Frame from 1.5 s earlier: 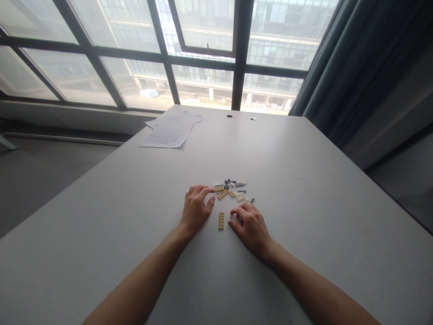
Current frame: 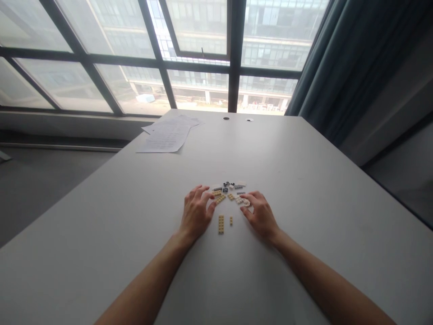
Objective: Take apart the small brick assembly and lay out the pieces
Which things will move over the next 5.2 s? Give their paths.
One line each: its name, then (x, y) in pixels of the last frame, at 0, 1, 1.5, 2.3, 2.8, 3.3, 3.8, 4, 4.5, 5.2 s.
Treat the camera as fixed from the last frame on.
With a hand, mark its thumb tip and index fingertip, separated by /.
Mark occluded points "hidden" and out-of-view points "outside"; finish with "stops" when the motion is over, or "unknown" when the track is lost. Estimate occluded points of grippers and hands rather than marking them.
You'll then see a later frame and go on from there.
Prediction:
long tan plate: (221, 199) (221, 199) (221, 199) (221, 199) (221, 199) (221, 199) (225, 199) (236, 206) (234, 210) (241, 211)
small tan plate: (231, 198) (229, 193) (241, 205) (236, 220) stops
left hand: (214, 201)/(215, 199) (221, 204)/(222, 195) (221, 206)/(224, 203) (230, 224)/(233, 225) (232, 224)/(235, 223) (215, 201)/(215, 197) (220, 202)/(220, 199) (229, 210)/(230, 206) (228, 211)/(227, 213) (238, 224)/(241, 218)
right hand: (244, 206)/(239, 196) (230, 193)/(225, 194) (242, 207)/(238, 205) (238, 222)/(235, 219) (236, 222)/(235, 220) (240, 218)/(236, 210) (243, 213)/(241, 206) (244, 208)/(243, 205) (242, 214)/(241, 211) (245, 207)/(246, 204)

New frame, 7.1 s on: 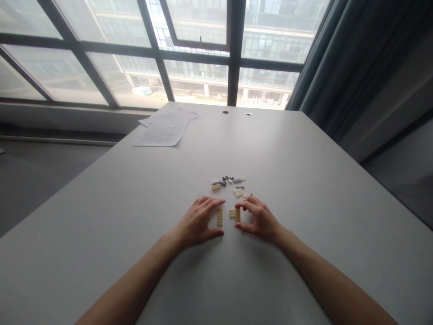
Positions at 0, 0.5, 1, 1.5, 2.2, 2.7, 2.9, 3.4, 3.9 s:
long tan plate: (237, 215) (233, 215) (230, 216) (226, 221) (230, 219) (211, 218) (213, 218) stops
left hand: (223, 233)/(226, 203) (221, 228)/(224, 204) (221, 227)/(224, 205) (222, 220)/(225, 217) (229, 232)/(231, 227) (214, 225)/(211, 214) (215, 228)/(214, 214) (217, 227)/(217, 210) (217, 225)/(218, 211)
right hand: (237, 225)/(235, 208) (232, 226)/(231, 208) (228, 226)/(230, 210) (230, 227)/(226, 216) (233, 215)/(234, 211) (230, 221)/(223, 219) (226, 226)/(218, 224) stops

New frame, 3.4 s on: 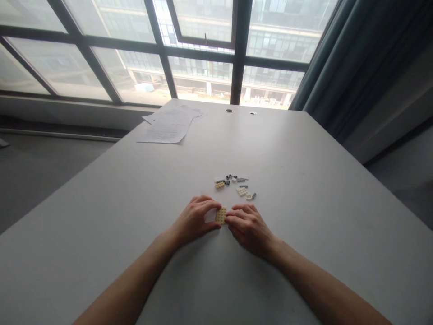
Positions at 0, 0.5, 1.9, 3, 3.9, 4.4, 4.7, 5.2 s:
tan brick: (220, 185) (220, 185) (227, 191) (230, 194) (228, 194) (234, 202) (234, 203) (236, 228)
left hand: (221, 224)/(221, 208) (220, 223)/(222, 209) (223, 194)/(224, 191) (227, 194)/(228, 189) (229, 195)/(230, 187) (236, 209)/(235, 199) (238, 210)/(234, 201) (235, 236)/(237, 225)
right hand: (229, 225)/(223, 222) (229, 225)/(222, 222) (250, 202)/(248, 197) (238, 217)/(234, 204) (239, 211)/(237, 198) (241, 209)/(236, 202) (245, 206)/(241, 201) (252, 200)/(247, 199)

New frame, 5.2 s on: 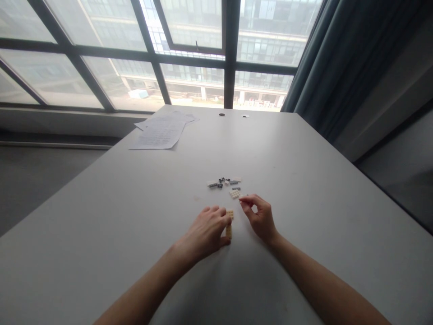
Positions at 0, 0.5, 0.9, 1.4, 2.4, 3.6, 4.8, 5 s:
grey brick: (212, 185) (212, 185) (212, 185) (212, 185) (212, 185) (230, 218) (256, 204) (243, 218)
left hand: (228, 240)/(230, 228) (230, 243)/(230, 229) (235, 241)/(234, 221) (203, 194)/(203, 195) (199, 192)/(200, 195) (230, 219)/(226, 211) (234, 237)/(232, 226) (233, 233)/(231, 224)
right hand: (243, 203)/(239, 202) (256, 194)/(252, 192) (254, 194)/(251, 191) (242, 190)/(235, 187) (207, 186)/(214, 182) (231, 229)/(229, 209) (261, 202)/(252, 205) (244, 225)/(242, 214)

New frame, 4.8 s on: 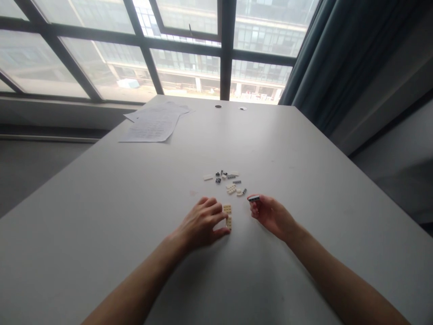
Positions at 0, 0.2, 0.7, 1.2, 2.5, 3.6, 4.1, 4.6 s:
grey brick: (254, 199) (241, 212) (234, 221) stops
white tile: (208, 178) (208, 178) (208, 178) (208, 178) (209, 179) (238, 206) (238, 214) (236, 217)
left hand: (232, 231)/(229, 220) (230, 227)/(228, 218) (232, 231)/(230, 219) (232, 230)/(231, 218) (207, 179)/(207, 179) (230, 215)/(238, 212) (239, 224)/(241, 209) (240, 228)/(241, 211)
right hand: (259, 196)/(249, 199) (241, 219)/(239, 208) (235, 229)/(232, 216) (234, 230)/(232, 217) (240, 219)/(236, 211) (243, 207)/(243, 204) (242, 206)/(246, 206) (238, 210)/(243, 206)

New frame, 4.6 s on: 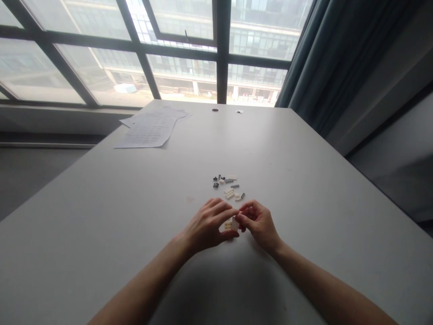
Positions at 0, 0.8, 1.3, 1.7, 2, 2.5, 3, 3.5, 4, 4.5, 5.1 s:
white tile: (235, 223) (207, 190) (206, 189) (209, 190) (217, 195) (241, 223) (241, 222) (241, 223) (239, 214) (239, 214) hidden
white tile: (231, 177) (230, 176) (235, 178) (240, 182) (238, 203) (249, 221) (247, 222) (245, 223) (242, 214) (242, 214) hidden
left hand: (239, 234)/(240, 216) (205, 196)/(210, 187) (204, 193)/(208, 186) (206, 195)/(211, 188) (220, 201)/(221, 194) (245, 231)/(242, 221) (206, 205)/(203, 197) (195, 205)/(194, 201) stops
right hand: (236, 215)/(241, 212) (237, 178)/(227, 177) (240, 180)/(240, 180) (244, 181)/(236, 185) (242, 206)/(234, 206) (254, 226)/(250, 221) (250, 228)/(245, 218) (245, 228)/(243, 219) (242, 218)/(241, 211) (245, 219)/(241, 207) (232, 203)/(235, 196)

